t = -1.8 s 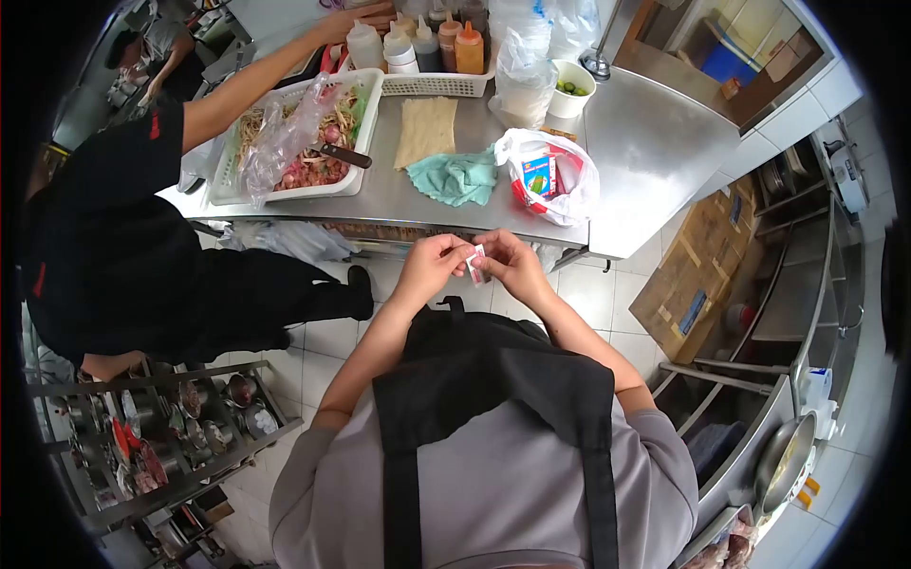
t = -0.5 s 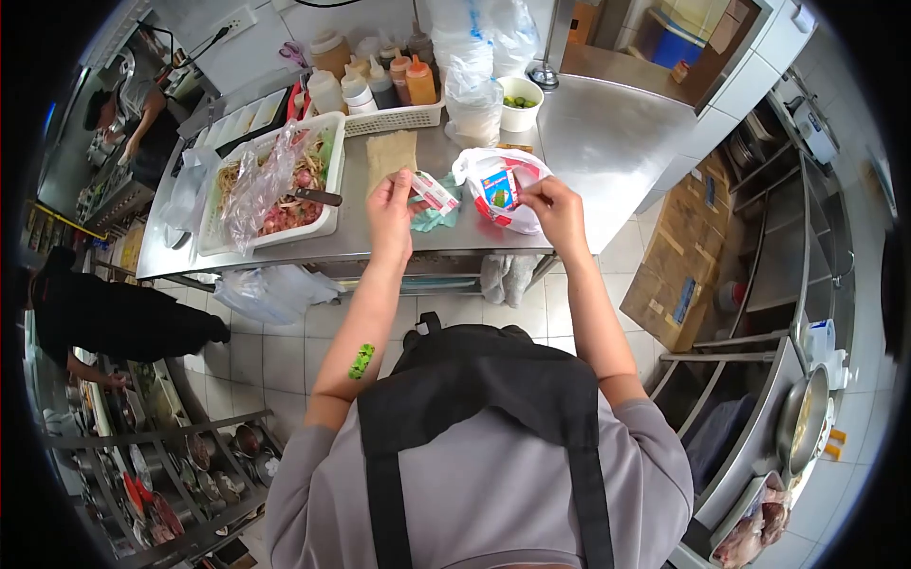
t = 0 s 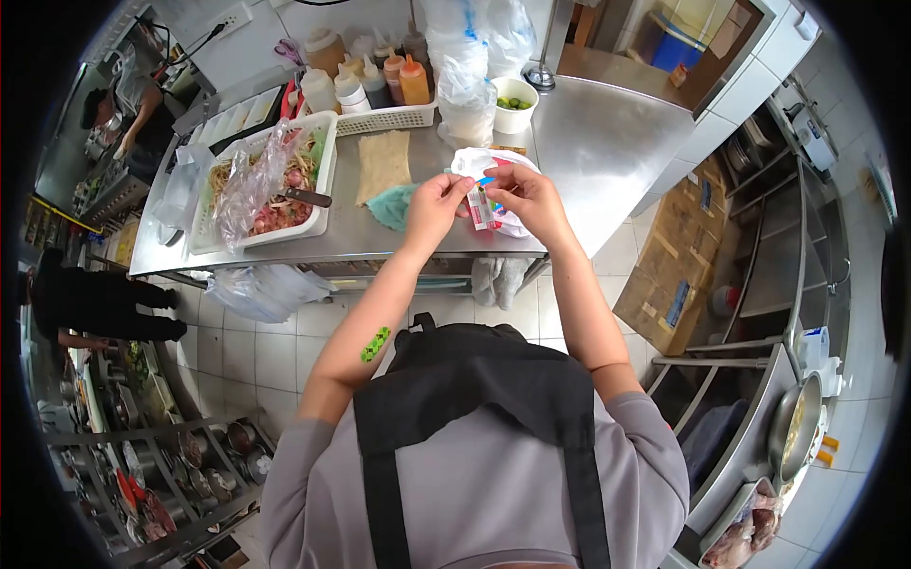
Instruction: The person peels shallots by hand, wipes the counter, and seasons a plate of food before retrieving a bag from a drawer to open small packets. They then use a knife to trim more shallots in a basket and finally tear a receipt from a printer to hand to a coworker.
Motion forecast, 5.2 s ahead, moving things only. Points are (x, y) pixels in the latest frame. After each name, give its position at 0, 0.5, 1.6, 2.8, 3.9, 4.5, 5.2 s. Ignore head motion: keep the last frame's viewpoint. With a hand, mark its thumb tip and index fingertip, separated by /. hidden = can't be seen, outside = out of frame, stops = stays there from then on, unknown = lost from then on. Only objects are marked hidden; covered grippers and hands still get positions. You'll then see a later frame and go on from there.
green adhesive bandage: hidden hidden (519, 170) (498, 188) (441, 168) (482, 199) (481, 198)
red and white bandage wrapper: (480, 208) (496, 203) (504, 200) hidden hidden hidden hidden
left hand: (472, 181)/(473, 187) (488, 190)/(493, 195) (506, 195)/(504, 192) (498, 179)/(505, 184) (432, 167)/(437, 171) (476, 192)/(479, 198) (475, 206)/(477, 201)
right hand: (492, 193)/(489, 178) (506, 194)/(507, 187) (529, 168)/(523, 168) (519, 189)/(519, 186) (508, 194)/(511, 189) (485, 190)/(487, 180) (492, 201)/(489, 196)

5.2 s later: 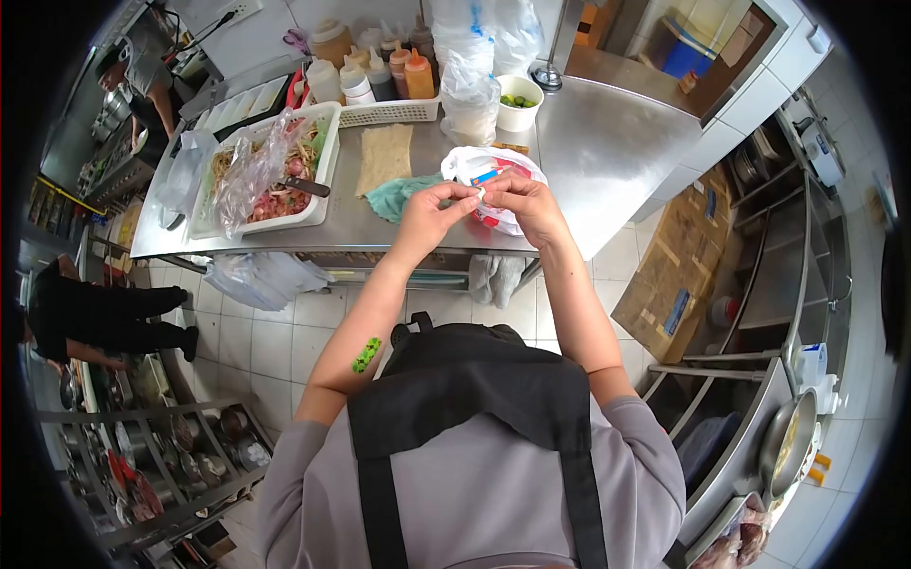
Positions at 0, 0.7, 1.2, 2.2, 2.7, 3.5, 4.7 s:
green adhesive bandage: (478, 193) (456, 190) (466, 190) (460, 195) (456, 205) (463, 213) (462, 232)
left hand: (472, 201)/(474, 197) (443, 199)/(448, 198) (453, 196)/(460, 193) (448, 201)/(456, 201) (431, 210)/(449, 208) (456, 216)/(457, 213) (453, 205)/(463, 229)
right hand: (489, 197)/(486, 193) (520, 177)/(511, 170) (492, 205)/(480, 190) (484, 218)/(457, 196) (485, 222)/(456, 205) (480, 233)/(468, 218) (479, 254)/(477, 235)

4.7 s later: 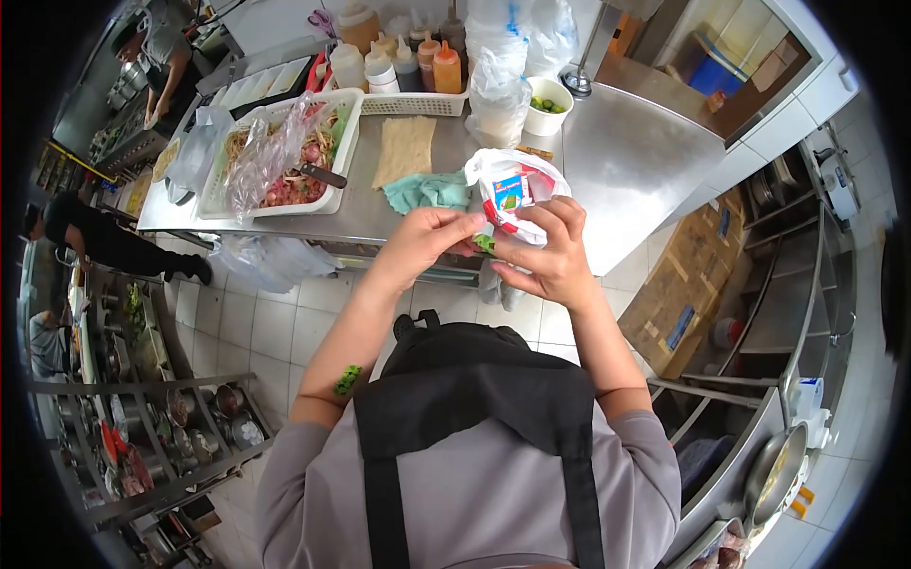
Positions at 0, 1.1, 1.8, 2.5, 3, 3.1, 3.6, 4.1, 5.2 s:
green adhesive bandage: (484, 243) (481, 235) (475, 244) (469, 254) (474, 255) (476, 252) (497, 225) hidden hidden
white and red plastic bag: (518, 191) (518, 191) (518, 191) (518, 191) (518, 191) (518, 191) (518, 191) (518, 191) (379, 354)
left hand: (478, 215)/(485, 239) (498, 239)/(516, 226) (396, 197)/(474, 200) (452, 234)/(477, 235) (463, 265)/(469, 250) (474, 263)/(478, 248) (497, 239)/(501, 214) (501, 234)/(502, 177) (357, 331)/(374, 336)
right hand: (499, 267)/(499, 249) (538, 241)/(481, 234) (454, 298)/(442, 261) (490, 273)/(476, 264) (494, 266)/(482, 259) (492, 265)/(482, 257) (506, 253)/(493, 226) (483, 271)/(465, 227) (453, 273)/(448, 277)

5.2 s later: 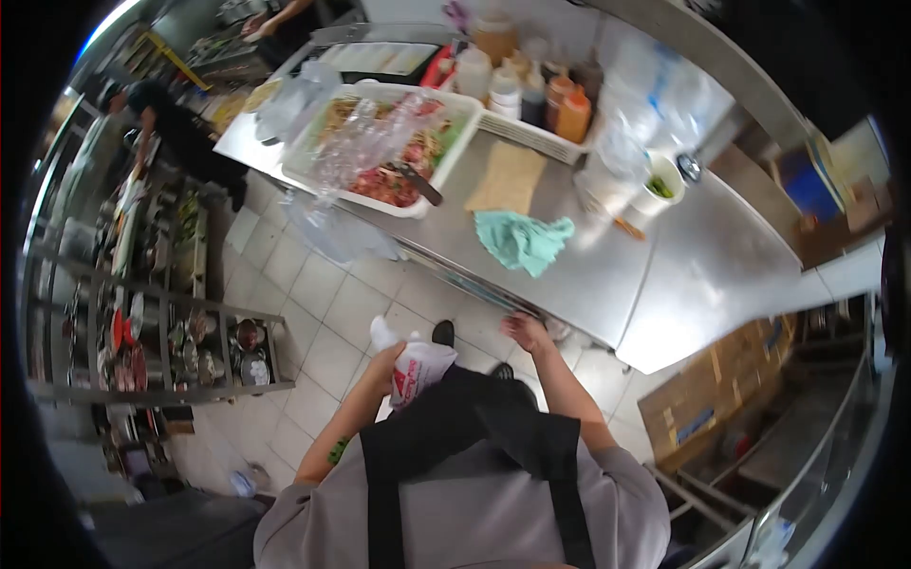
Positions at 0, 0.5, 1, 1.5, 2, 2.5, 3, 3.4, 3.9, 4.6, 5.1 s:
white and red plastic bag: (416, 366) (413, 359) (470, 314) (489, 321) (488, 319) hidden hidden hidden hidden hidden hidden
steel drawer: (477, 292) (484, 292) (484, 322) (489, 306) (489, 308) (493, 309) (484, 297) (459, 278) hidden hidden hidden
clear plastic glove: (363, 145) (363, 145) (363, 145) (363, 145) (363, 145) (363, 145) (363, 145) (363, 145) (369, 146) (339, 123) (314, 96)
left hand: (403, 338)/(417, 347) (401, 343)/(414, 350) (461, 308)/(470, 305) (487, 272)/(497, 281) (481, 289)/(486, 298) (493, 254)/(502, 256) (463, 302)/(476, 303) (367, 287)/(378, 282) (311, 171)/(316, 169) (284, 90)/(319, 70) (294, 37)/(293, 24)
right hand: (512, 311)/(505, 311) (547, 267)/(541, 261) (530, 331)/(527, 323) (517, 335)/(506, 327) (523, 337)/(502, 333) (512, 347)/(500, 343) (526, 310)/(523, 302) (520, 299)/(510, 303) (302, 184)/(304, 163) (287, 177)/(287, 159) (268, 176)/(252, 160)

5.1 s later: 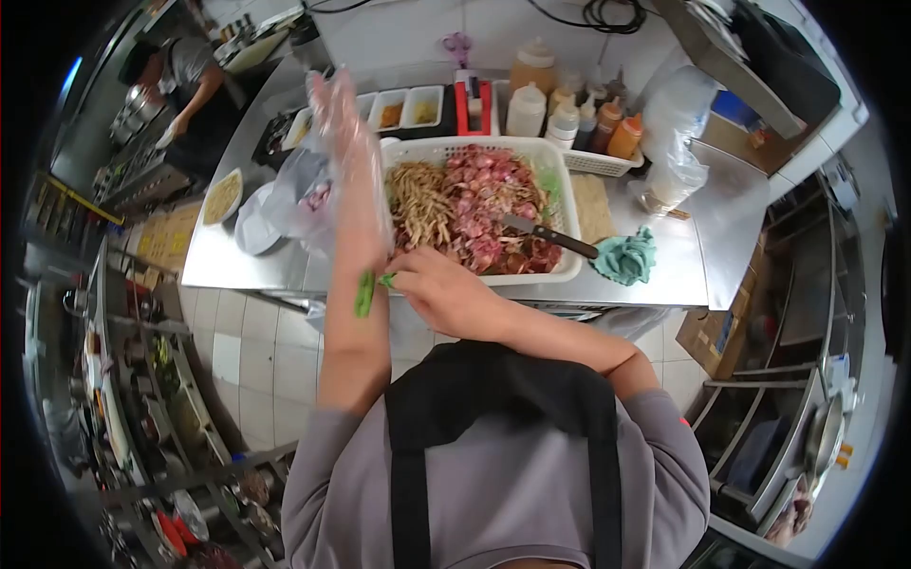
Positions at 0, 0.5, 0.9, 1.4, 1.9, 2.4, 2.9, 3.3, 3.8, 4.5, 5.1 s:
clear plastic glove: (353, 171) (347, 161) (355, 256) (392, 288) (394, 284) (405, 270) (350, 313) (353, 319) (364, 273) (416, 286) (378, 301)
dark-handled knife: (545, 235) (545, 235) (537, 219) (499, 221) (467, 212) (457, 211) (450, 207) (427, 279) (442, 200) (493, 208) (456, 220)
red shallot: hidden hidden hidden hidden (420, 228) (421, 214) (364, 252) (361, 257) (382, 209) hidden hidden
left hand: (357, 82)/(330, 67) (364, 88)/(313, 77) (384, 198)/(372, 170) (434, 266)/(413, 259) (411, 232)/(419, 225) (435, 213)/(437, 208) (370, 255)/(364, 245) (361, 256)/(356, 266) (370, 211)/(378, 199) (459, 265)/(441, 255) (403, 241)/(387, 237)
right hand: (415, 295)/(390, 281) (417, 251)/(404, 221) (546, 232)/(547, 214) (500, 227)/(498, 230) (461, 212)/(454, 210) (461, 214)/(448, 211) (446, 203)/(448, 222) (395, 257)/(407, 273) (447, 204)/(449, 212) (498, 217)/(497, 217) (466, 227)/(466, 223)

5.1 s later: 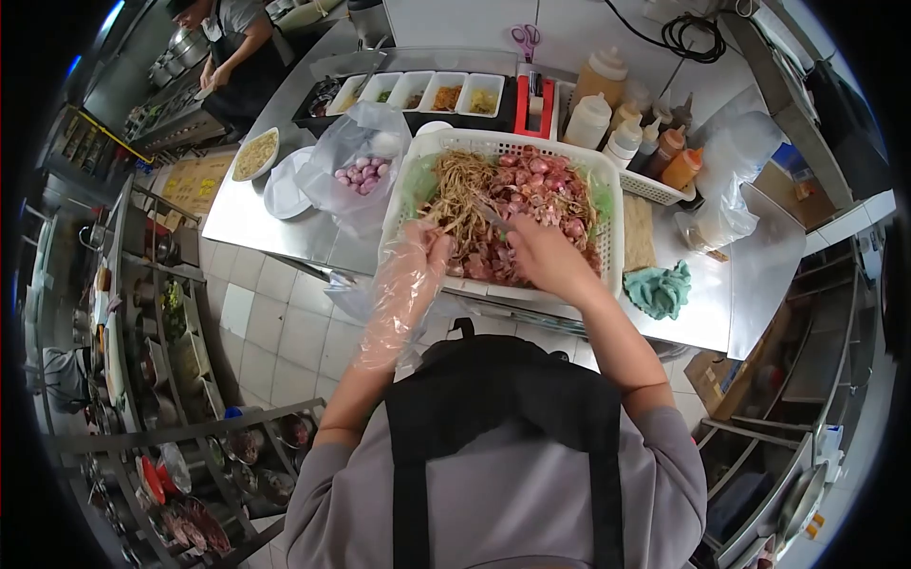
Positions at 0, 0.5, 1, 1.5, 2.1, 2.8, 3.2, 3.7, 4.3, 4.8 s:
clear plastic glove: (406, 292) (405, 271) (417, 233) (446, 229) (462, 221) (459, 225) (465, 227) (465, 231) (469, 227) (463, 234)
dark-handled knife: (504, 226) (534, 235) (565, 244) (554, 229) (566, 187) (579, 190) (549, 192) (537, 202) (544, 193) (539, 203)
red shallot: hidden hidden hidden (518, 210) (512, 174) (512, 178) (508, 184) (507, 194) (512, 184) (509, 193)
left hand: (446, 241)/(429, 233) (426, 221)/(439, 208) (486, 221)/(509, 208) (515, 224)/(511, 206) (514, 175)/(511, 153) (490, 182)/(500, 170) (487, 183)/(500, 173) (497, 189)/(502, 180) (499, 186)/(503, 169) (502, 196)/(510, 186)
right hand: (515, 238)/(515, 234) (493, 232)/(476, 205) (553, 248)/(512, 226) (541, 258)/(525, 216) (545, 193)/(543, 180) (585, 168)/(571, 178) (547, 192)/(543, 177) (525, 208)/(524, 185) (535, 199)/(527, 180) (529, 211)/(523, 189)

